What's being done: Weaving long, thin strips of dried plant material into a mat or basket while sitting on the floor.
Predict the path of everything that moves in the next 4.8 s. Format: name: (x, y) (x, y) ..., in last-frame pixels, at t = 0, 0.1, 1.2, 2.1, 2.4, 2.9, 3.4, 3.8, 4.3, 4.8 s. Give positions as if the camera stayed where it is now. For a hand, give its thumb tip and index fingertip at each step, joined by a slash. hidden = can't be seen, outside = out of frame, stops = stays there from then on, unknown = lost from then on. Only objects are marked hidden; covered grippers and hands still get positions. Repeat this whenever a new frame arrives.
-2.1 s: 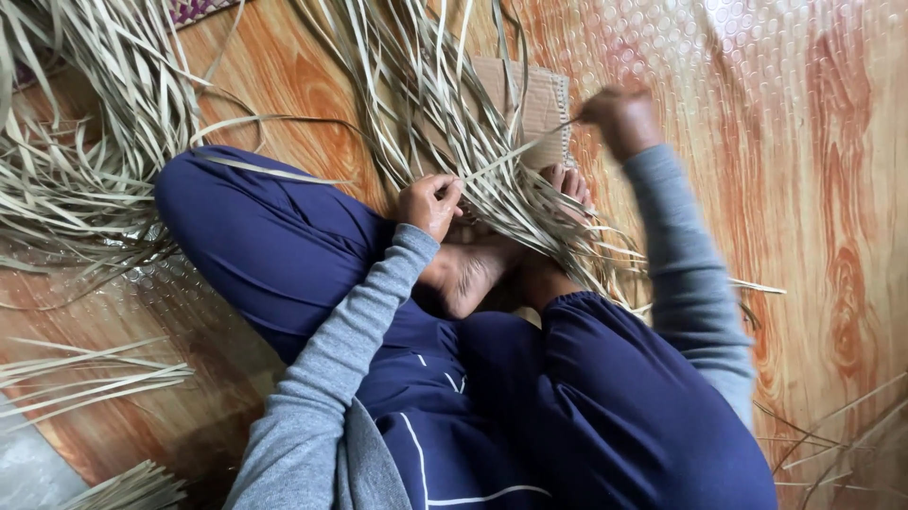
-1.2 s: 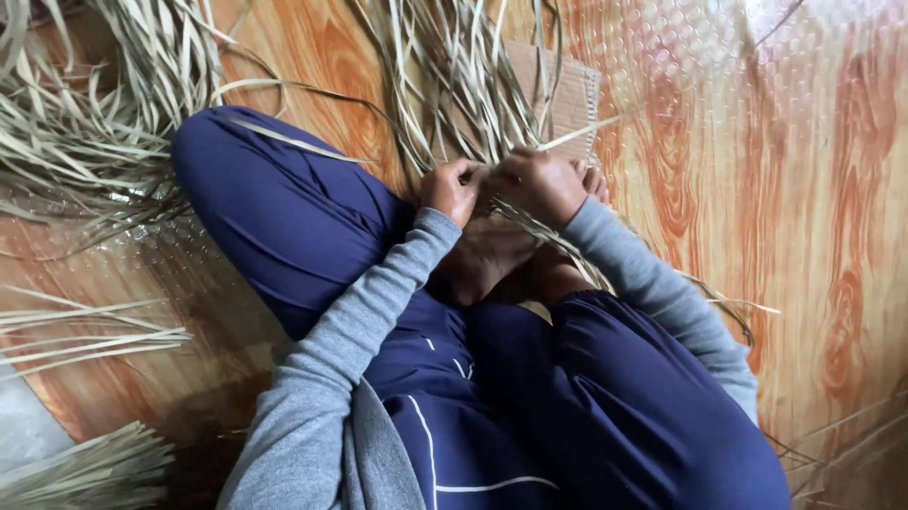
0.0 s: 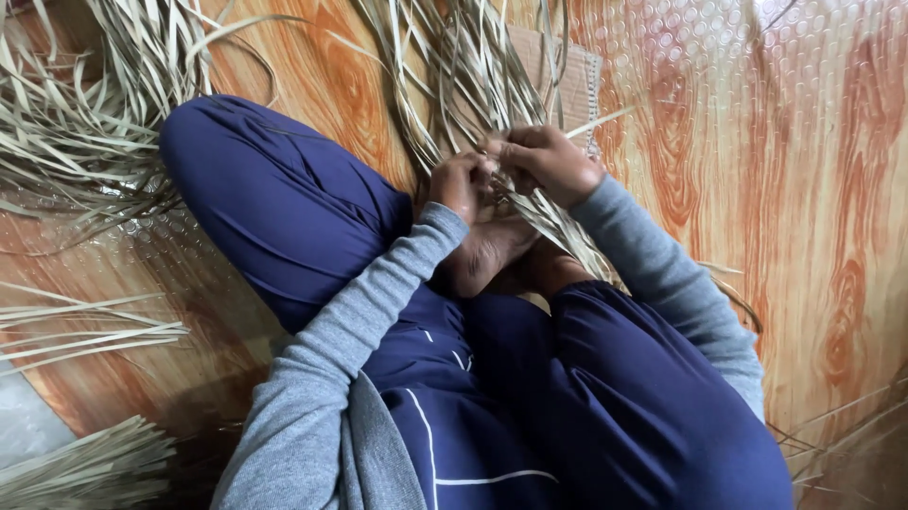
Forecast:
left hand: (490, 168)/(486, 171) (491, 167)/(486, 170) (501, 159)/(499, 156) (503, 164)/(494, 165) (499, 164)/(489, 172) (499, 168)/(492, 166) (495, 165)/(486, 174) (500, 171)/(494, 164) (508, 160)/(491, 167) (504, 160)/(491, 164)
right hand: (491, 150)/(490, 149) (489, 150)/(488, 139) (514, 174)/(528, 167) (516, 183)/(527, 179) (509, 191)/(529, 185) (511, 171)/(525, 176) (510, 121)/(519, 124) (506, 146)/(522, 150) (525, 181)/(530, 175) (523, 170)/(527, 163)

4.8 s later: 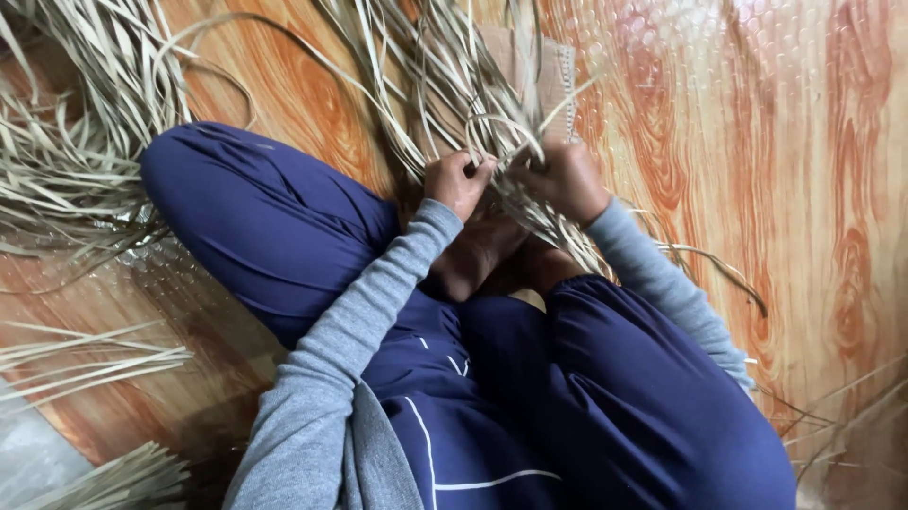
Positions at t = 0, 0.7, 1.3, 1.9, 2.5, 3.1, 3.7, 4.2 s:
left hand: (493, 163)/(481, 169) (497, 165)/(488, 169) (505, 171)/(487, 175) (500, 167)/(486, 172) (500, 168)/(491, 173) (507, 171)/(495, 173) (509, 176)/(490, 180) (508, 169)/(490, 177)
right hand: (511, 173)/(515, 166) (504, 178)/(509, 179) (498, 142)/(516, 142) (514, 178)/(528, 167) (513, 178)/(546, 172) (495, 157)/(519, 169) (499, 144)/(520, 151) (519, 179)/(535, 169)

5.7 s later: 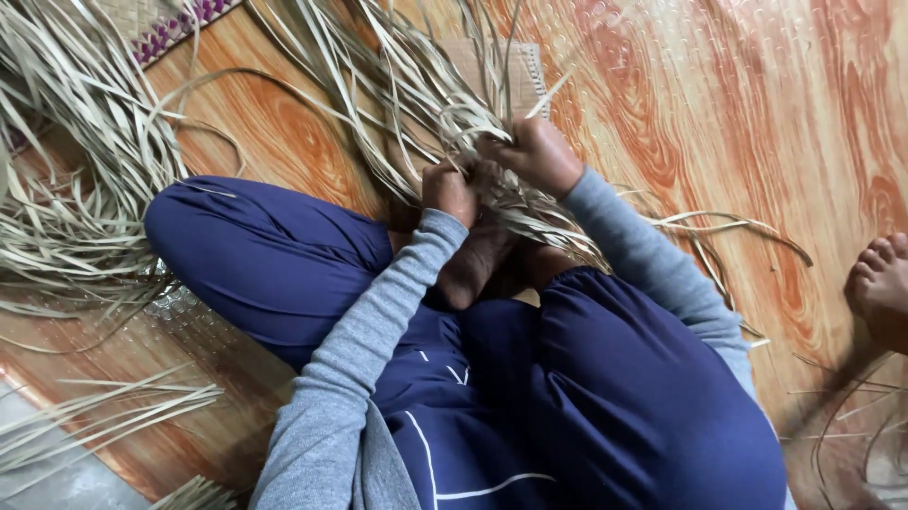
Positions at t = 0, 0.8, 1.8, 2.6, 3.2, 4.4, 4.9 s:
partly woven bunch of dried leaf strips: (474, 144) (473, 144) (491, 155) (494, 172) (492, 159) (471, 155) (474, 154)
left hand: (492, 165)/(479, 172) (493, 167)/(479, 176) (495, 165)/(483, 169) (480, 166)/(471, 164) (495, 162)/(464, 184) stops
right hand: (483, 152)/(503, 154) (482, 144)/(502, 138) (509, 183)/(517, 175) (613, 250)/(592, 139) (499, 186)/(517, 176) (482, 150)/(497, 148) (488, 158)/(505, 139)

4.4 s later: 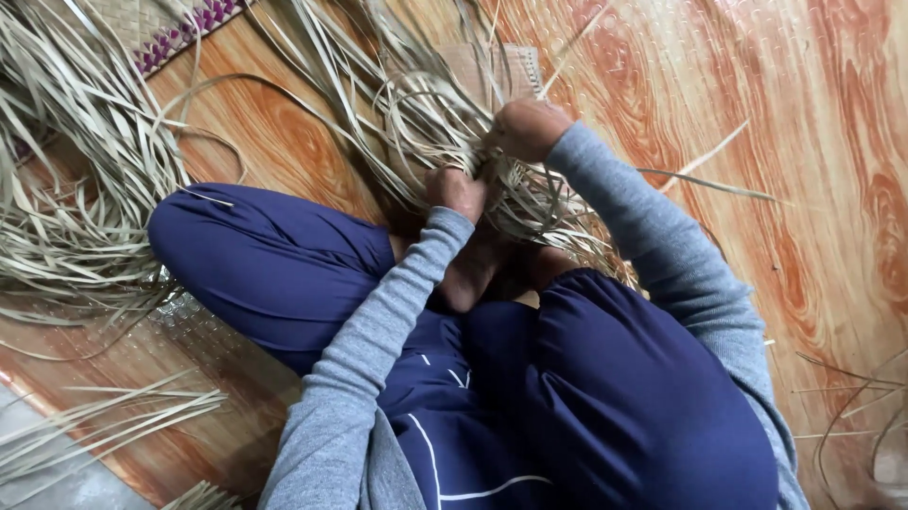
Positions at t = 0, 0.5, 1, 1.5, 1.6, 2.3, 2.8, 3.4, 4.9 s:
partly woven bunch of dried leaf strips: (480, 153) (482, 152) (494, 153) (504, 160) (504, 153) (487, 154) (513, 177) (513, 183) (502, 187)
right hand: (490, 147)/(505, 145) (496, 155)/(512, 135) (510, 174)/(519, 165) (526, 165)/(539, 151) (513, 175)/(542, 169) (493, 152)/(508, 150) (614, 166)/(591, 92) (665, 116)/(804, 115) (728, 302)/(728, 297)

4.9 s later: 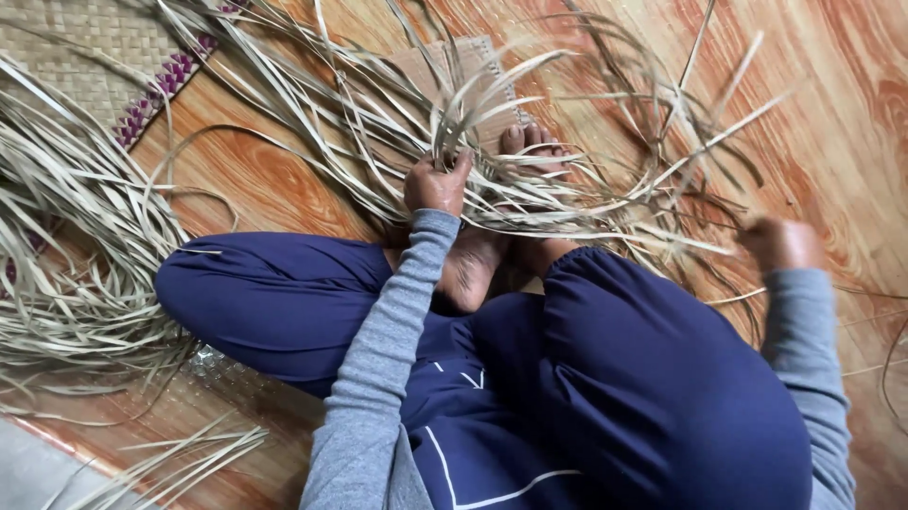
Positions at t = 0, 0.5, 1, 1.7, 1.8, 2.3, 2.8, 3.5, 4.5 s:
partly woven bunch of dried leaf strips: (482, 178) (482, 173) (480, 175) (455, 180) (456, 180) (455, 178) (453, 178) (433, 172) (459, 171)
left hand: (468, 151)/(453, 167) (477, 153)/(459, 163) (474, 153)/(458, 163) (396, 92)/(389, 82) (307, 49)/(323, 65) (287, 105)/(228, 89) (437, 196)/(431, 196) (437, 189)/(435, 195) (430, 189)/(423, 200)

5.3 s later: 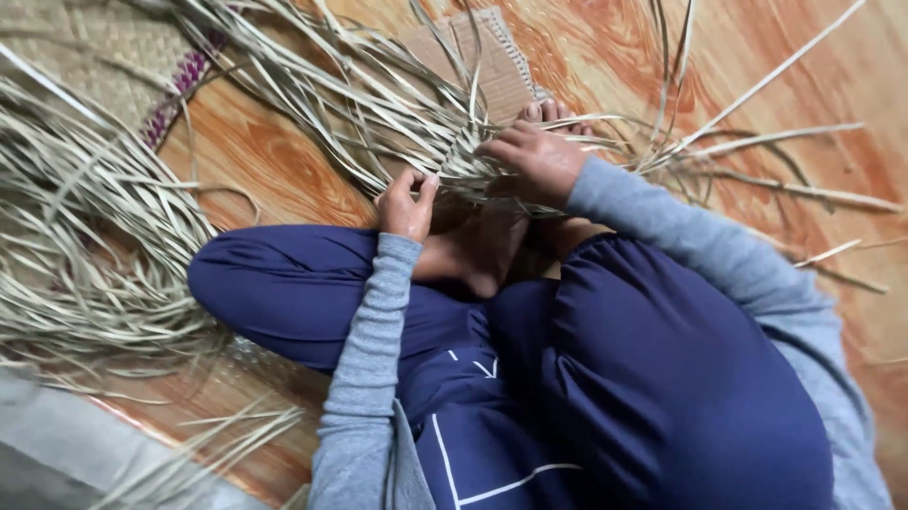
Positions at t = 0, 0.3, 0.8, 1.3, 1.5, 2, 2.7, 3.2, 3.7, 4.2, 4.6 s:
left hand: (437, 179)/(427, 184) (432, 181)/(423, 185) (443, 180)/(429, 188) (431, 165)/(411, 179) (430, 164)/(413, 180) (443, 154)/(424, 172) (438, 149)/(437, 186) (435, 162)/(436, 177) (442, 165)/(438, 170) (390, 139)/(392, 152) (437, 157)/(436, 172)
right hand: (491, 187)/(481, 152) (516, 251)/(474, 211) (502, 264)/(459, 220) (474, 214)/(460, 201) (510, 200)/(482, 164) (482, 187)/(486, 172) (482, 176)/(481, 166) (479, 180)/(482, 168) (478, 176)/(481, 167) stops

